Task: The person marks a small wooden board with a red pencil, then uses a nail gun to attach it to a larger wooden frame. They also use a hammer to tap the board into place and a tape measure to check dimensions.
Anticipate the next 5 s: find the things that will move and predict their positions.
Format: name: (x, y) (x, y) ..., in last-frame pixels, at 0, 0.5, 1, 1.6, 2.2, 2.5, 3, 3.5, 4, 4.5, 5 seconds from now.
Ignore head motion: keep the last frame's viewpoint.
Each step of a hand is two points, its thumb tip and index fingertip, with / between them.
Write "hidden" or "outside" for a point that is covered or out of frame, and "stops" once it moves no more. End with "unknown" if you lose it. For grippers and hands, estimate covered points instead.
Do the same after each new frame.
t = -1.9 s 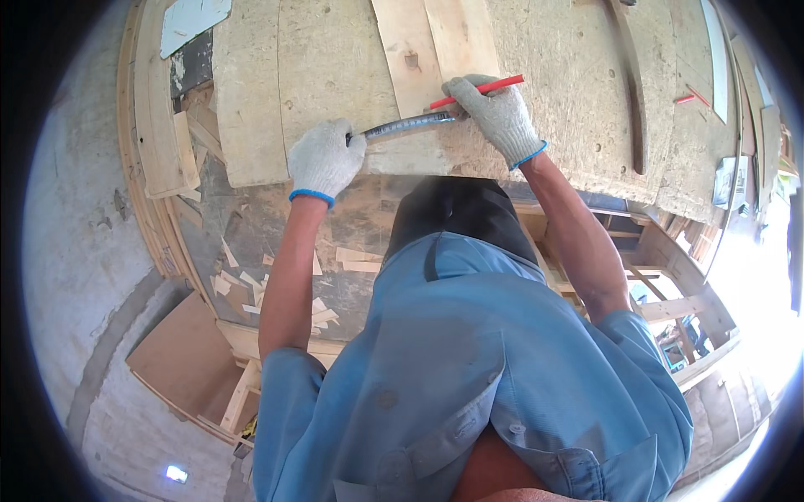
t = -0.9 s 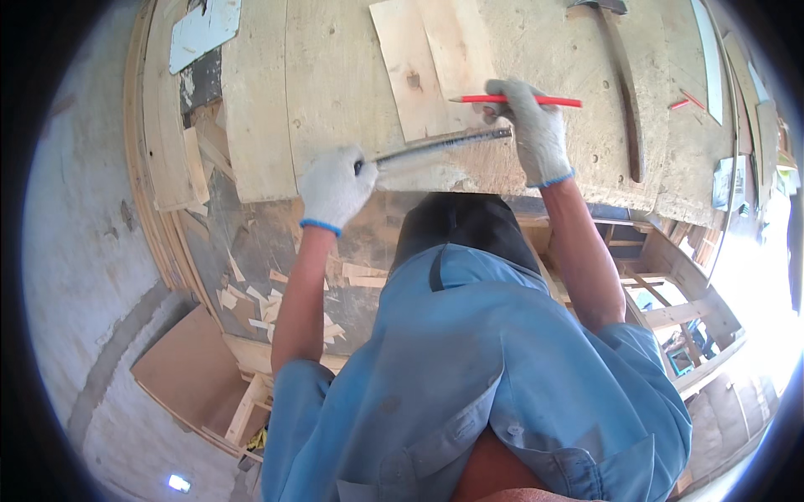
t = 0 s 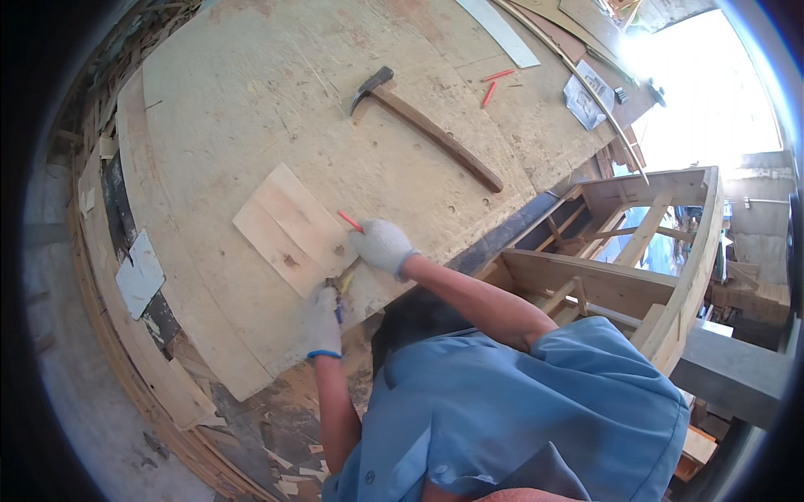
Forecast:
small plywood board: (297, 230) (286, 235) (249, 184) (192, 284) (170, 298) (169, 288) (167, 285) (164, 283) (164, 282) (164, 281) (158, 274)
red pencil: (358, 227) (350, 232) (316, 162) (237, 268) (205, 289) (202, 283) (198, 279) (198, 277) (198, 275) (197, 274) (191, 264)
blue tape measure: (335, 301) (332, 299) (299, 261) stops
left hand: (327, 288)/(337, 293) (325, 284)/(339, 285) (306, 263)/(289, 258) (283, 332)/(271, 330) (268, 355)/(264, 347) (216, 389)/(223, 381) (176, 332)/(188, 333) (177, 327)/(183, 331) (173, 327)/(183, 332) (172, 326)/(182, 331) (165, 319)/(176, 326)
right hand: (352, 235)/(360, 240) (338, 240)/(345, 243) (300, 171)/(305, 184) (220, 269)/(231, 277) (193, 293)/(203, 300) (191, 290)/(202, 297) (192, 289)/(204, 293) (191, 288)/(204, 291) (191, 287)/(204, 291) (190, 283)/(202, 289) (186, 276)/(201, 278)

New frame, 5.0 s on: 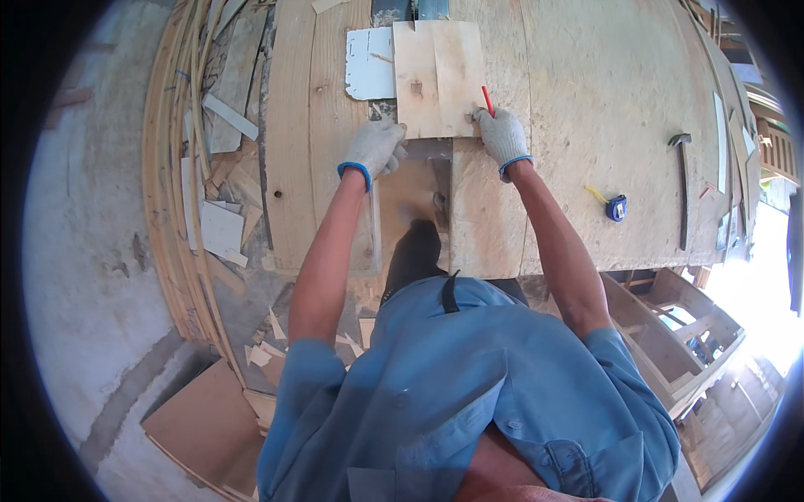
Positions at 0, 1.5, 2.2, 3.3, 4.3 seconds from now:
small plywood board: (440, 79) (437, 58) (436, 44) (435, 35) (437, 54)
red pencil: (490, 108) (486, 82) (483, 63) (479, 50) (484, 79)
left hand: (401, 128)/(402, 145) (402, 103)/(395, 121) (403, 84)/(393, 103) (458, 79)/(468, 85) (460, 107)/(474, 114)
right hand: (477, 112)/(478, 126) (477, 87)/(484, 99) (474, 70)/(479, 84) (464, 64)/(471, 72) (475, 84)/(481, 95)

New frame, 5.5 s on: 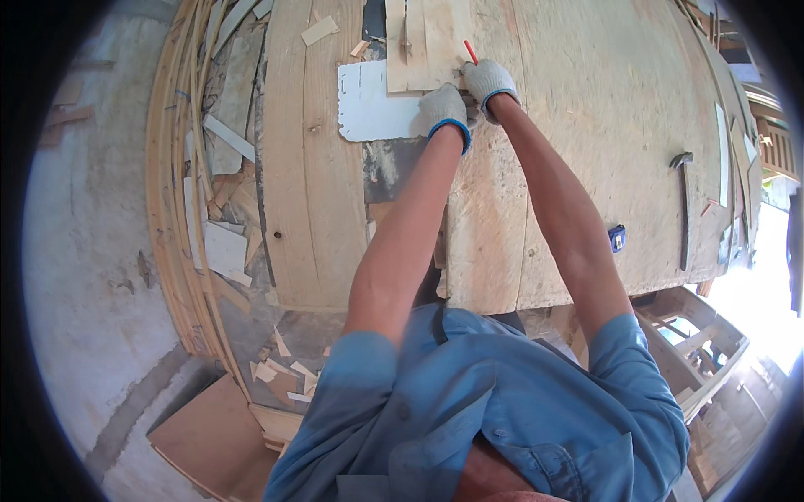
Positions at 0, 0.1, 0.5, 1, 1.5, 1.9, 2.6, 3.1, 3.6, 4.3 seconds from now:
small plywood board: (430, 40) (432, 36) (431, 31) (442, 17) (514, 89) (582, 133) (629, 282) (653, 428) (665, 419) (672, 417)
red pencil: (474, 56) (476, 53) (475, 47) (472, 31) (565, 135) (615, 201) (626, 327) (635, 459) (636, 447) (645, 444)
left hand: (451, 86)/(464, 92) (453, 82)/(466, 87) (454, 75)/(467, 79) (452, 56)/(462, 61) (471, 166)/(481, 165) (541, 183)/(557, 186) (614, 286)/(614, 280) (661, 409)/(664, 422) (683, 404)/(690, 395) (682, 404)/(690, 400)
right hand: (467, 67)/(471, 78) (468, 63)/(472, 74) (467, 56)/(472, 67) (465, 41)/(468, 49) (552, 120)/(538, 138) (614, 170)/(603, 185) (622, 326)/(610, 319) (642, 454)/(643, 440) (643, 441)/(644, 436) (649, 439)/(656, 440)

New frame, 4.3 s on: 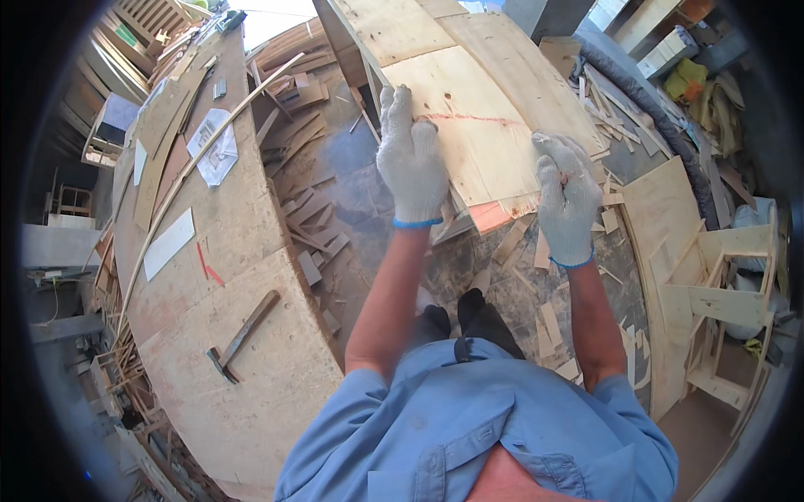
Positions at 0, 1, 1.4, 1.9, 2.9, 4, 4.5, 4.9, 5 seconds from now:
small plywood board: (467, 132) (463, 132) (472, 135) (466, 139) (469, 138) (473, 149) (474, 154) stops
red pencil: (563, 179) (552, 177) (539, 98) (511, 89) (514, 93) (635, 203) (509, 231) (547, 204) (551, 202)
left hand: (420, 125)/(403, 92) (418, 116)/(407, 89) (414, 116)/(404, 89) (408, 121)/(398, 92) (410, 123)/(401, 94) (464, 118)/(470, 98) (484, 129)/(489, 99) stops
right hand: (549, 165)/(543, 139) (542, 165)/(537, 143) (528, 116)/(520, 109) (506, 103)/(499, 94) (508, 105)/(504, 95) (640, 183)/(612, 181) (520, 211)/(492, 212) (559, 193)/(543, 191) (566, 192)/(550, 192)

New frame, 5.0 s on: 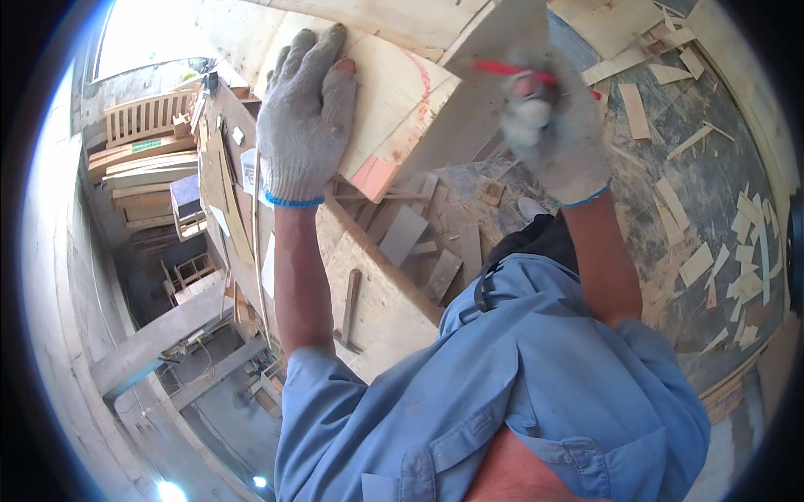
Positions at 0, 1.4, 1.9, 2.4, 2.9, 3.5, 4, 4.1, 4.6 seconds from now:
small plywood board: (367, 100) (373, 73) (368, 60) (341, 84) (340, 301) (468, 418) (474, 435) (471, 434) (463, 429)
red pencil: (533, 77) (561, 11) (556, 116) (505, 100) (492, 225) (486, 394) (460, 410) (453, 409) (437, 410)
left hand: (342, 68)/(338, 31) (359, 53)/(351, 24) (353, 44)/(353, 27) (281, 95)/(258, 83) (389, 321)/(362, 308) (489, 435)/(469, 443) (489, 436)/(487, 429) (484, 436)/(484, 430) (474, 432)/(472, 424)
right hand: (550, 52)/(517, 65) (613, 10)/outside (524, 50)/(529, 108) (459, 45)/(483, 82) (454, 218)/(476, 238) (471, 400)/(479, 395) (458, 419)/(466, 414) (454, 418)/(462, 410) (444, 416)/(449, 405)

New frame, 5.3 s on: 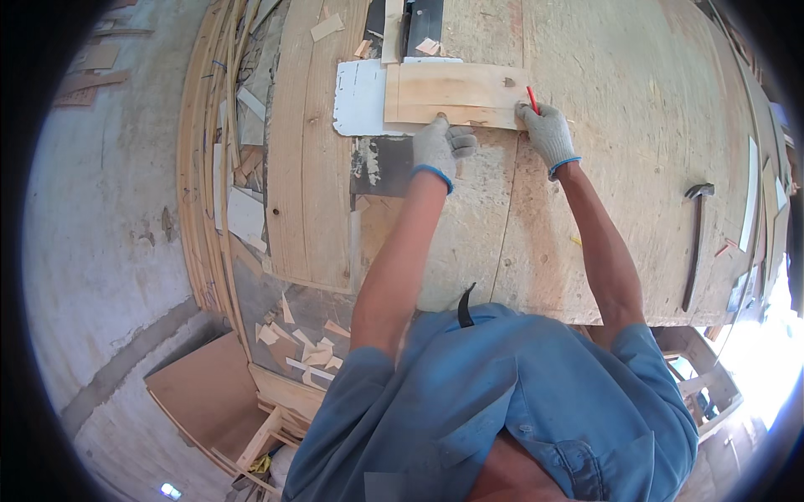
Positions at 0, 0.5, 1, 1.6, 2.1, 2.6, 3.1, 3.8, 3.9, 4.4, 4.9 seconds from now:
small plywood board: (457, 95) (457, 85) (460, 72) (461, 58) (470, 43) (555, 85) (479, 166) (479, 160) (487, 157) (506, 149) (449, 134)
red pencil: (535, 105) (534, 94) (536, 83) (536, 68) (536, 56) (594, 160) (530, 207) (510, 193) (524, 204) (551, 202) (489, 164)
left hand: (437, 115)/(454, 121) (438, 102)/(455, 108) (441, 89)/(454, 94) (439, 73)/(453, 76) (439, 54)/(451, 59) (495, 109)/(504, 95) (432, 182)/(431, 164) (461, 200)/(477, 192) (479, 197)/(498, 190) (505, 180)/(526, 174) (436, 169)/(453, 165)
right hand: (518, 102)/(519, 119) (519, 93)/(520, 110) (518, 83)/(518, 99) (519, 67)/(520, 84) (518, 57)/(519, 73) (601, 121)/(570, 136) (514, 192)/(508, 193) (499, 191)/(498, 186) (516, 183)/(507, 185) (544, 163)/(540, 181) (475, 166)/(481, 153)

